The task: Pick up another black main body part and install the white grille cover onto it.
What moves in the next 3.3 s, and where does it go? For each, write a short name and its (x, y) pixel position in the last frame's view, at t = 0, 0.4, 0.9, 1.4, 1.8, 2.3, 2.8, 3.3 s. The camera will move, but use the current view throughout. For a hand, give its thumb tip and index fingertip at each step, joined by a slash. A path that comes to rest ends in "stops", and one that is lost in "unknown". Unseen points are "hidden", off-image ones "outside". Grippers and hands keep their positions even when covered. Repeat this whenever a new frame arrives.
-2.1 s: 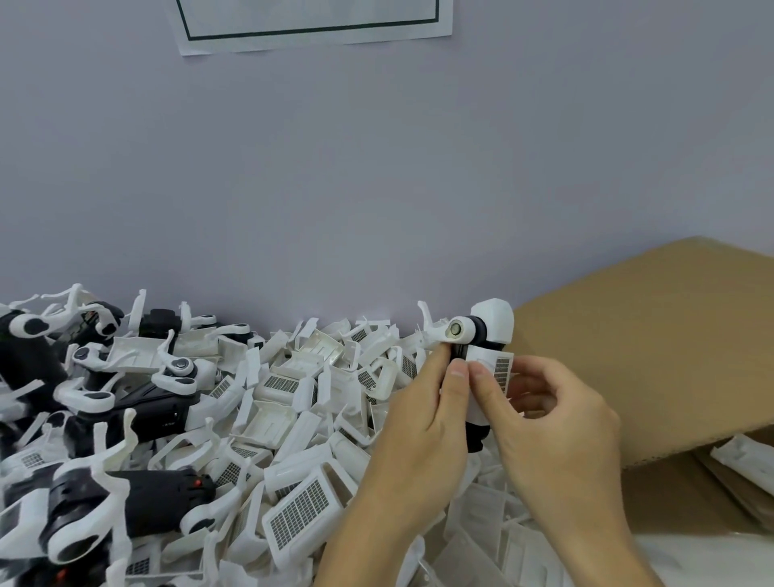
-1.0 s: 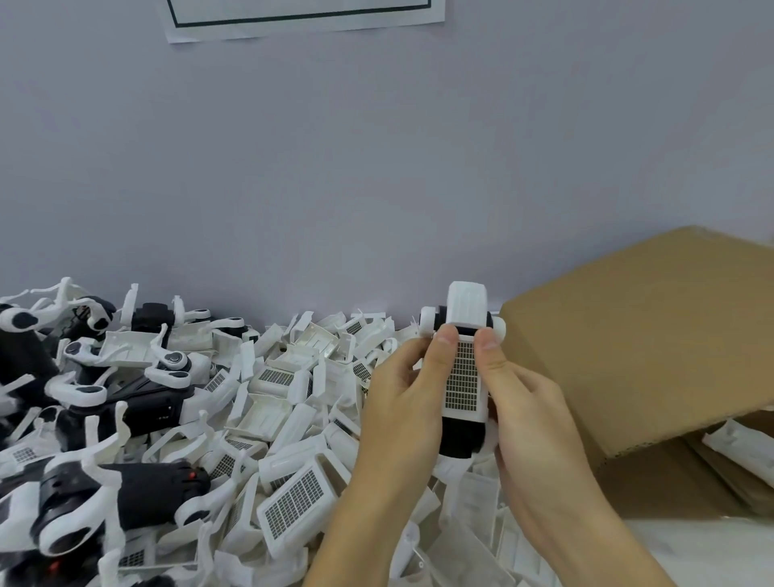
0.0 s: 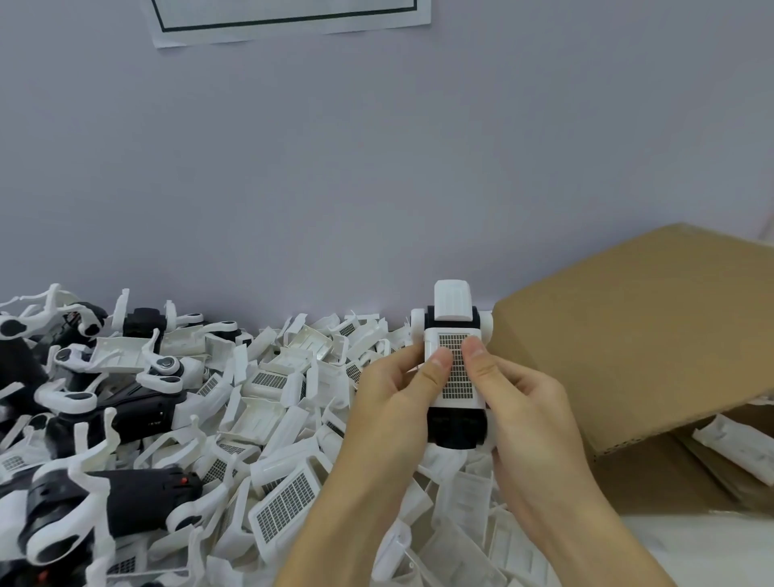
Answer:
black and white robot dog body: (455, 368) (447, 365) (445, 359) (421, 339) (463, 335) (442, 355) (456, 351) (472, 340)
white grille cover: (455, 367) (447, 362) (445, 354) (421, 332) (463, 324) (452, 342) (471, 336) (490, 330)
left hand: (444, 344)/(471, 352) (440, 349)/(462, 350) (432, 372)/(447, 344) (408, 333)/(425, 326) (366, 328)/(391, 360) (376, 318)/(395, 302) (416, 339)/(414, 290) (401, 330)/(406, 292)
right hand: (467, 344)/(431, 357) (465, 349)/(428, 353) (464, 366)/(434, 343) (403, 386)/(417, 335) (476, 341)/(471, 349) (493, 361)/(453, 354) (508, 356)/(459, 353) (538, 351)/(508, 336)

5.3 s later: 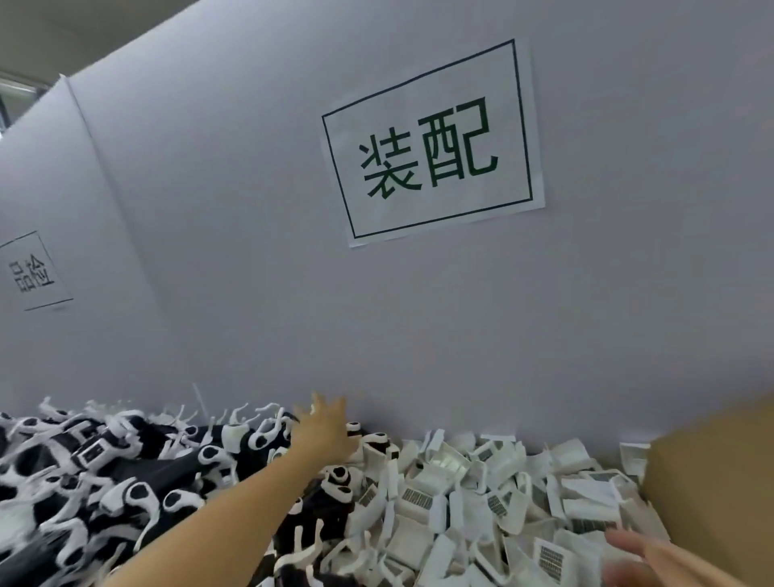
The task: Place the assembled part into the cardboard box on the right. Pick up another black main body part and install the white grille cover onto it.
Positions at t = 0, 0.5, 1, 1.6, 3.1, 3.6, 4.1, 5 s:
black and white robot dog body: hidden hidden hidden (672, 525) (576, 513) (649, 555) (608, 521) (551, 503)

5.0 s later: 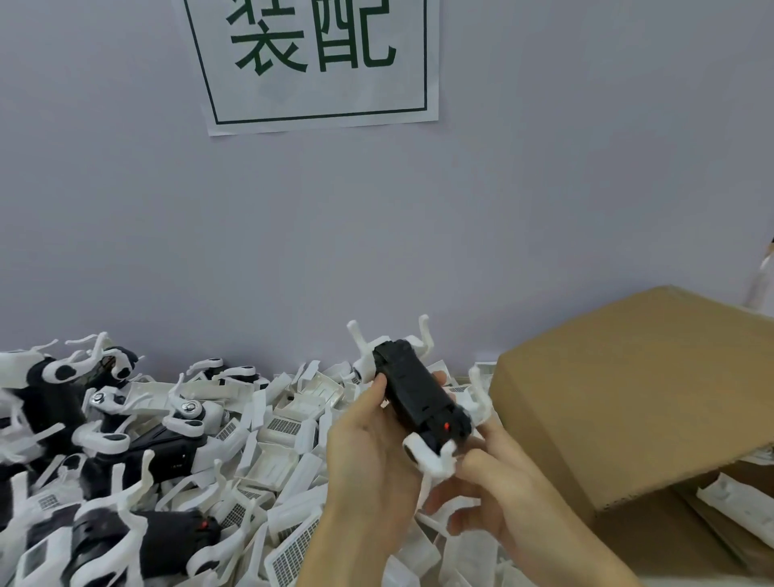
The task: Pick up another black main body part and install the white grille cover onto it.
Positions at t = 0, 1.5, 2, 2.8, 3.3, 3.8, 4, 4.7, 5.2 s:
black and white robot dog body: (418, 393) (409, 413) (409, 413) (412, 413) (384, 394) (380, 385) (378, 392) (451, 404) (466, 407)
white grille cover: hidden hidden hidden hidden outside outside (467, 506) (514, 408) (480, 408)
left hand: (395, 375)/(437, 364) (386, 381)/(432, 384) (388, 384)/(432, 393) (389, 382)/(433, 392) (370, 382)/(390, 365) (389, 362)/(393, 376) (396, 365)/(400, 389) (463, 398)/(433, 368) (452, 420)/(447, 360)
right hand: (446, 464)/(423, 421) (418, 443)/(411, 436) (418, 460)/(408, 440) (422, 458)/(408, 444) (483, 464)/(450, 455) (461, 562)/(475, 566) (476, 476)/(499, 492) (513, 412)/(499, 402) (478, 397)/(482, 367)

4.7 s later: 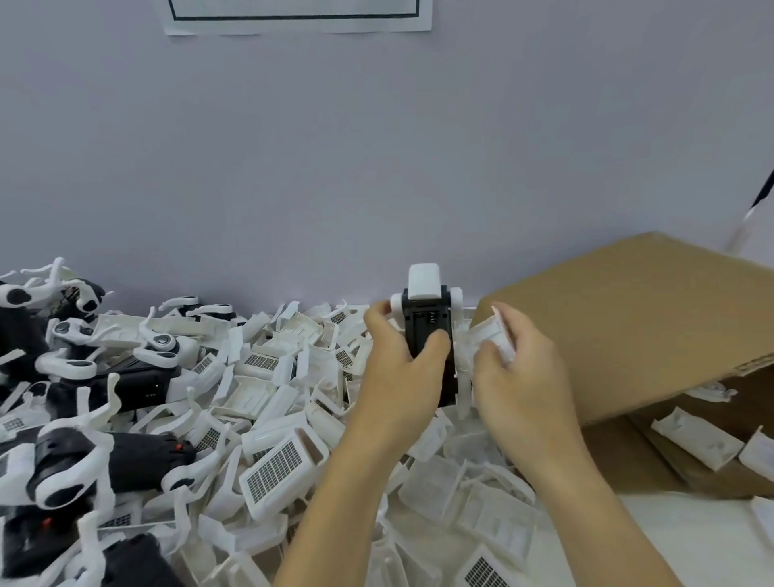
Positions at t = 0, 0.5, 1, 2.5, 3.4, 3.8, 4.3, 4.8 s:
black and white robot dog body: (428, 336) (442, 340) (446, 337) (450, 354) (460, 343) (433, 330) (457, 334) (437, 348)
white grille cover: (490, 340) (456, 338) (454, 342) (450, 354) (458, 338) (435, 324) (457, 323) (444, 333)
left hand: (440, 330)/(412, 301) (428, 352)/(426, 293) (443, 323)/(428, 285) (436, 308)/(437, 302) (463, 351)/(435, 296) (450, 335)/(405, 291) (372, 310)/(387, 318) (381, 304)/(408, 302)
right hand: (489, 344)/(476, 335) (455, 329)/(461, 298) (442, 335)/(457, 300) (461, 318)/(430, 328) (475, 331)/(447, 321) (459, 332)/(449, 326) (468, 334)/(467, 336) (486, 328)/(464, 366)

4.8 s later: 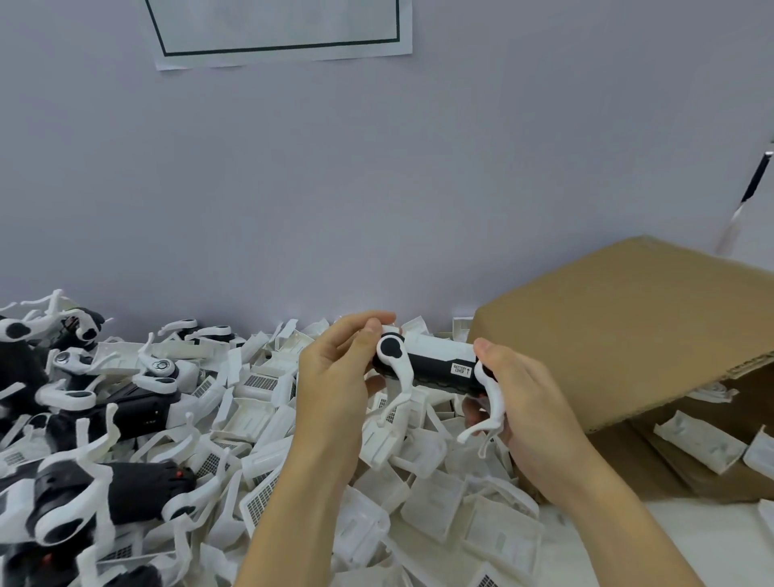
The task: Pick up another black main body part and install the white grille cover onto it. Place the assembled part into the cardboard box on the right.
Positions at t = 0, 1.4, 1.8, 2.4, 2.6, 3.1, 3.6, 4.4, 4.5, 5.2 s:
black and white robot dog body: (432, 363) (444, 340) (408, 347) (453, 341) (585, 280) (747, 229) hidden hidden hidden hidden
white grille cover: (438, 349) (464, 326) (421, 333) hidden hidden hidden hidden hidden hidden hidden
black and white robot dog body: (114, 416) (114, 416) (114, 416) (114, 416) (114, 416) (114, 416) (114, 416) (127, 401) (119, 391) (367, 368)
left hand: (374, 321)/(400, 319) (407, 302)/(402, 304) (341, 306)/(358, 303) (352, 322)/(376, 316) (378, 334)/(400, 327) (374, 346)/(394, 338) (392, 369)/(410, 367) (146, 437)/(159, 371) (152, 417)/(161, 359) (348, 342)/(331, 347)
right hand: (477, 342)/(460, 380) (509, 307)/(458, 331) (452, 345)/(427, 358) (467, 358)/(452, 358) (587, 296)/(564, 289) (759, 197)/(705, 228) (437, 405)/(411, 409) (430, 420)/(410, 419) (434, 415)/(411, 411) (431, 400)/(409, 392)

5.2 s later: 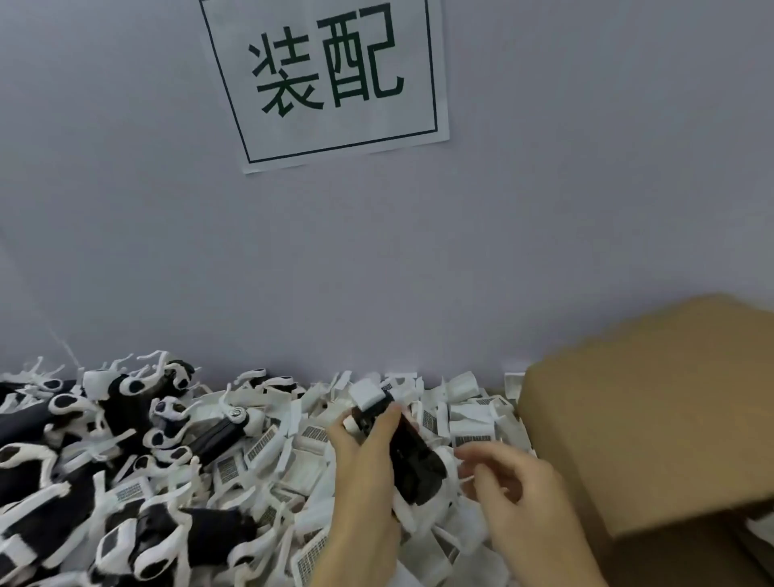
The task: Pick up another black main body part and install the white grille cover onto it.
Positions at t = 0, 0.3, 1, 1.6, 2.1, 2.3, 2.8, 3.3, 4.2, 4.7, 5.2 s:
black and white robot dog body: (399, 448) (395, 438) (402, 451) (451, 462) (479, 472) (474, 464) (401, 436) (392, 426) (400, 444) stops
left hand: (391, 407)/(376, 410) (396, 408)/(382, 392) (437, 404)/(411, 383) (496, 457)/(482, 384) (528, 468)/(482, 391) (523, 455)/(513, 430) (430, 387)/(439, 397) (397, 382)/(424, 380) (403, 394)/(441, 400) (405, 394)/(443, 401) (405, 391)/(447, 399)
right hand: (473, 470)/(448, 463) (415, 493)/(431, 439) (420, 475)/(451, 447) (471, 440)/(503, 381) (501, 412)/(525, 399) (507, 416)/(539, 382) (515, 422)/(499, 403) (494, 453)/(475, 434) (437, 480)/(418, 458) (433, 463)/(415, 446) (438, 472)/(416, 459)

